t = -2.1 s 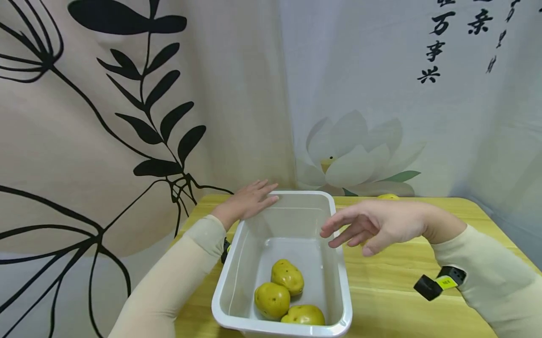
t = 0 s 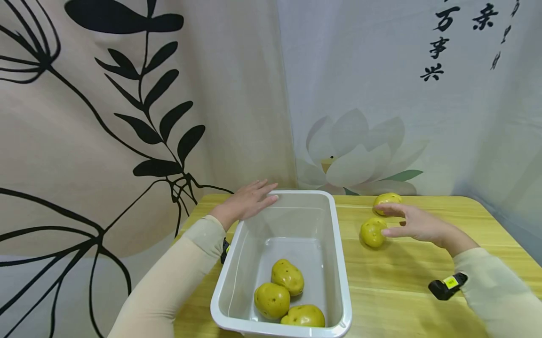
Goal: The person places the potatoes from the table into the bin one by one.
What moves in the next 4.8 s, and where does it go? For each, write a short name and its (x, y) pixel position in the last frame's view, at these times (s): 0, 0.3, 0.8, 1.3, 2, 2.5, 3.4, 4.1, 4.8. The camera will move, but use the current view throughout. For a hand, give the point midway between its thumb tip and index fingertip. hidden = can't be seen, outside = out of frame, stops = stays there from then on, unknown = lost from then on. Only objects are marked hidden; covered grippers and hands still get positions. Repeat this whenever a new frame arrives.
yellow potato: (373, 233) (373, 233) (373, 233) (371, 229) (369, 230) (368, 230) (364, 241) (366, 247) (367, 241)
right hand: (373, 218) (368, 218) (362, 219) (353, 222) (353, 224) (353, 226) (350, 235) (348, 241) (347, 234)

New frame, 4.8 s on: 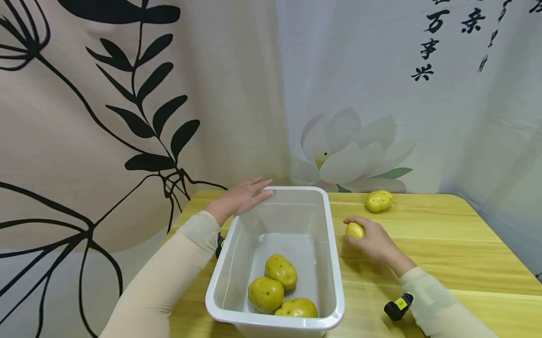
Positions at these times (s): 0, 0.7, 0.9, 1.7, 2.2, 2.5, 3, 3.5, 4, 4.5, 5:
yellow potato: (358, 235) (361, 235) (362, 237) (363, 234) (349, 229) (336, 225) (320, 230) (308, 236) (292, 240) (287, 243) (284, 236)
right hand: (339, 230) (339, 225) (341, 225) (343, 223) (329, 224) (315, 223) (300, 232) (287, 241) (270, 248) (263, 249) (259, 245)

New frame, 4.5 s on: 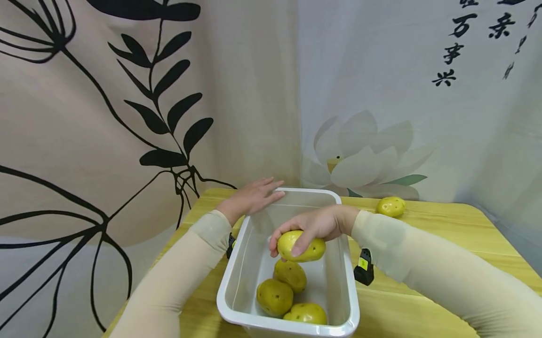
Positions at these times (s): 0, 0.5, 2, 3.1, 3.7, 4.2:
yellow potato: (302, 246) (298, 239) (281, 252) (291, 287) stops
right hand: (276, 252) (272, 247) (256, 258) (254, 248) (255, 248) (261, 245)

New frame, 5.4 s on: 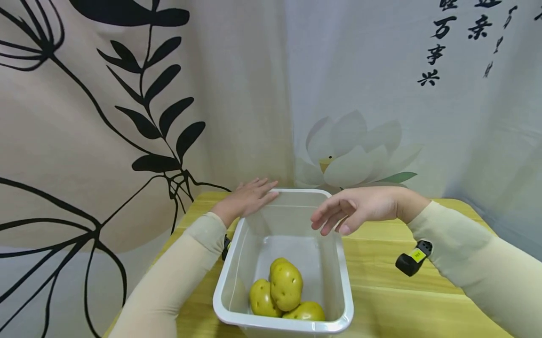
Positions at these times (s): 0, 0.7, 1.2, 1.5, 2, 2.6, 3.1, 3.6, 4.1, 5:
yellow potato: (383, 204) (383, 204) (383, 204) (383, 204) (383, 204) (381, 205) (379, 205) (379, 204) (379, 208) (379, 230)
right hand: (321, 226) (375, 212) (393, 201) (390, 195) (377, 204) (368, 205) (365, 202) (365, 202) (366, 206) (364, 229)

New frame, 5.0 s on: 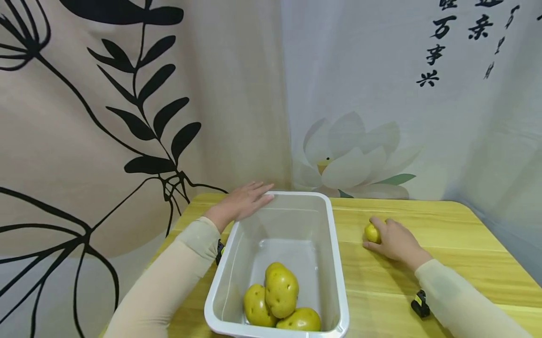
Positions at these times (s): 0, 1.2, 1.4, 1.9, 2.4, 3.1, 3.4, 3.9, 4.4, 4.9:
yellow potato: (377, 234) (377, 255) (376, 254) (375, 251) (377, 250) (375, 247) (374, 244) (372, 243) stops
right hand: (362, 233) (359, 256) (356, 255) (358, 254) (360, 252) (359, 248) (355, 244) (352, 244) (348, 241) (351, 236)

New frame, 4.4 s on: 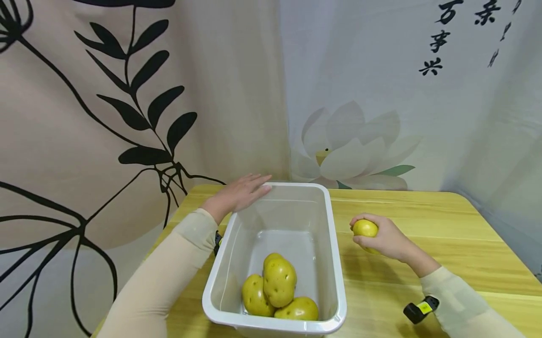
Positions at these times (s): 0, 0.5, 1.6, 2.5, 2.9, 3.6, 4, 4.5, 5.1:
yellow potato: (368, 233) (372, 232) (350, 214) (313, 222) (308, 227) (288, 234) (272, 240) stops
right hand: (347, 233) (350, 228) (328, 216) (296, 231) (287, 236) (269, 248) (249, 252) (247, 247) (249, 242)

